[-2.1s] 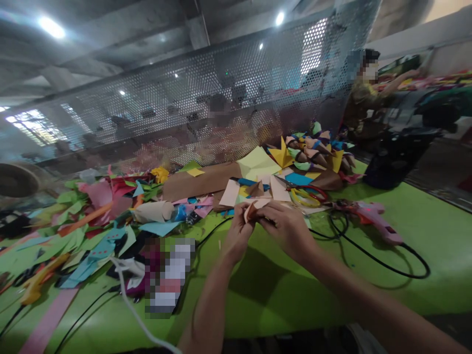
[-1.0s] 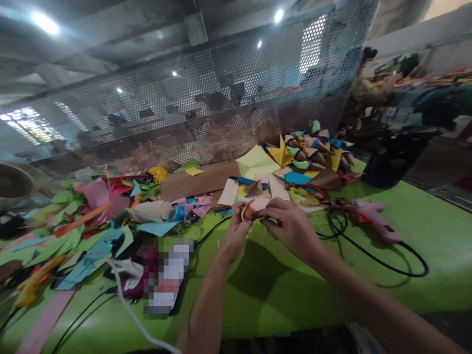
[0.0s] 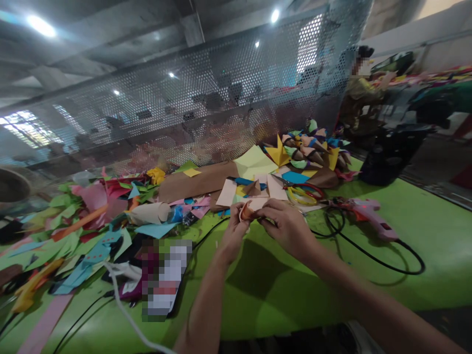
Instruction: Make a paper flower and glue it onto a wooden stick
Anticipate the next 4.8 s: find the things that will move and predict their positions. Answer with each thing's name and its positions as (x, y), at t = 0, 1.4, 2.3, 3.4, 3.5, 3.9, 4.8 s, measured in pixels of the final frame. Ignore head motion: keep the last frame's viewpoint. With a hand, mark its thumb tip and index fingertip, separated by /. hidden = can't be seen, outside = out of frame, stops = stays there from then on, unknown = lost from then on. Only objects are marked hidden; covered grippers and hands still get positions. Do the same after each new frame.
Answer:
peach and orange paper flower: (246, 211) (233, 208) (238, 209) stops
left hand: (248, 220)/(248, 207) (236, 215)/(236, 204) (241, 215)/(240, 204) (243, 220)/(243, 206) stops
right hand: (261, 218)/(253, 218) (300, 209)/(289, 205) (283, 196)/(279, 197) (275, 205)/(274, 207) (273, 206)/(273, 209) (288, 189)/(285, 193) (257, 217)/(246, 218)

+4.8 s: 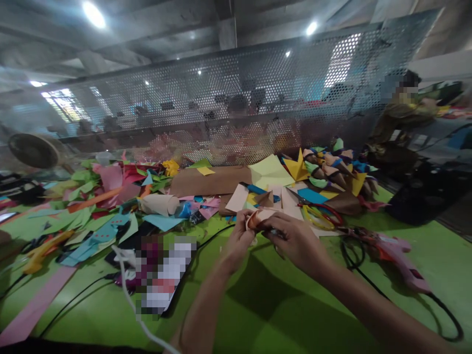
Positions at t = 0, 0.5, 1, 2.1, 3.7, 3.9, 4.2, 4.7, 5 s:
left hand: (254, 230)/(256, 215) (255, 231)/(257, 216) (254, 232)/(257, 216) (262, 237)/(259, 214) unknown
right hand: (269, 232)/(257, 231) (273, 233)/(260, 232) (271, 230)/(265, 235) (268, 232)/(265, 227) (268, 226)/(265, 225) (269, 226)/(265, 225) (268, 227)/(265, 227) (265, 232)/(258, 230) (267, 231)/(262, 229)

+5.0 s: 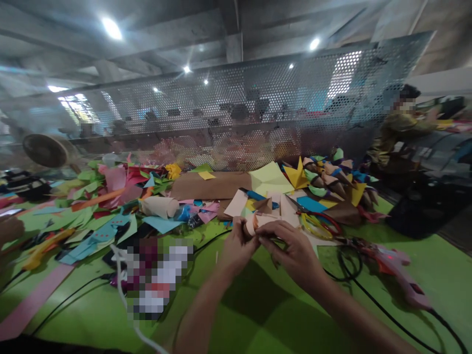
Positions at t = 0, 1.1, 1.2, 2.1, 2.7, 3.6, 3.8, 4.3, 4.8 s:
peach and orange paper flower: (251, 225) (251, 227) (251, 227) (251, 229) (252, 231) (258, 223) (260, 225) stops
left hand: (260, 234)/(249, 228) (261, 233)/(252, 224) (261, 234)/(251, 224) (258, 238)/(253, 225) (263, 247)/(252, 226) (264, 239)/(255, 226) (263, 239)/(256, 227) (260, 240)/(254, 229) (259, 240)/(257, 236)
right hand: (263, 237)/(258, 235) (267, 236)/(261, 237) (267, 237)/(261, 238) (267, 239)/(260, 239) (266, 242)/(260, 243) (268, 235)/(266, 235) (268, 236)/(268, 238) (267, 237)/(267, 239) (266, 238)/(264, 241)

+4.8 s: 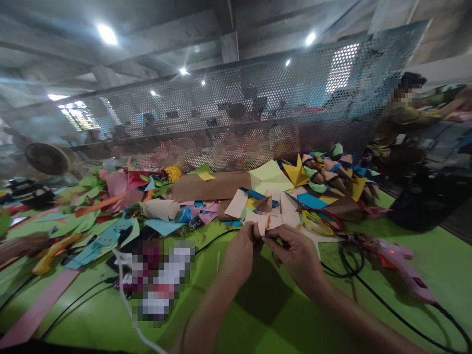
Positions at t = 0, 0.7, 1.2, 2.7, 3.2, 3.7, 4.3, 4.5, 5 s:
peach and orange paper flower: (262, 227) (262, 226) (256, 222) (250, 221) (251, 220) (253, 221) stops
left hand: (260, 240)/(258, 235) (264, 244)/(261, 230) (263, 231)/(259, 224) (252, 226)/(252, 221) (252, 229)/(252, 225) (254, 230)/(253, 225) (258, 231)/(258, 221) (254, 230)/(251, 219) (258, 231)/(258, 221)
right hand: (266, 237)/(265, 240) (267, 236)/(264, 237) (266, 242)/(253, 233) (271, 236)/(261, 229) (271, 239)/(259, 231) (271, 241)/(260, 234) (270, 242)/(261, 233) (272, 239)/(262, 230) (270, 243)/(261, 236)

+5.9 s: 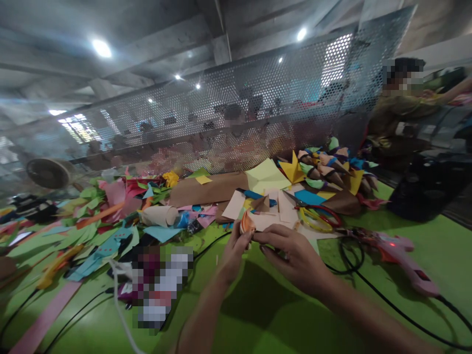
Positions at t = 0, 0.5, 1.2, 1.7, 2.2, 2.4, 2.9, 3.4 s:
right hand: (264, 247)/(247, 240) (268, 238)/(256, 235) (271, 235)/(261, 235) (270, 242)/(256, 239) (269, 243)/(253, 239) (268, 244)/(252, 240) (266, 246)/(250, 241) (269, 242)/(256, 237)

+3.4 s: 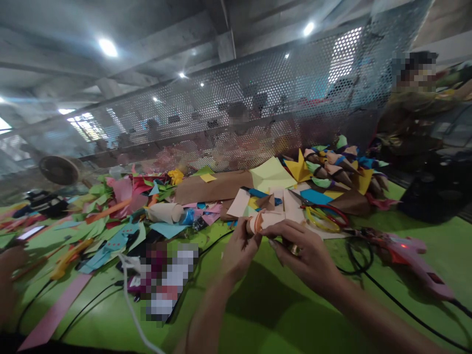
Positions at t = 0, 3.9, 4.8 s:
peach and orange paper flower: (256, 224) (258, 232) (263, 232)
right hand: (275, 240)/(262, 235) (272, 241)/(271, 245) (293, 254)/(281, 253)

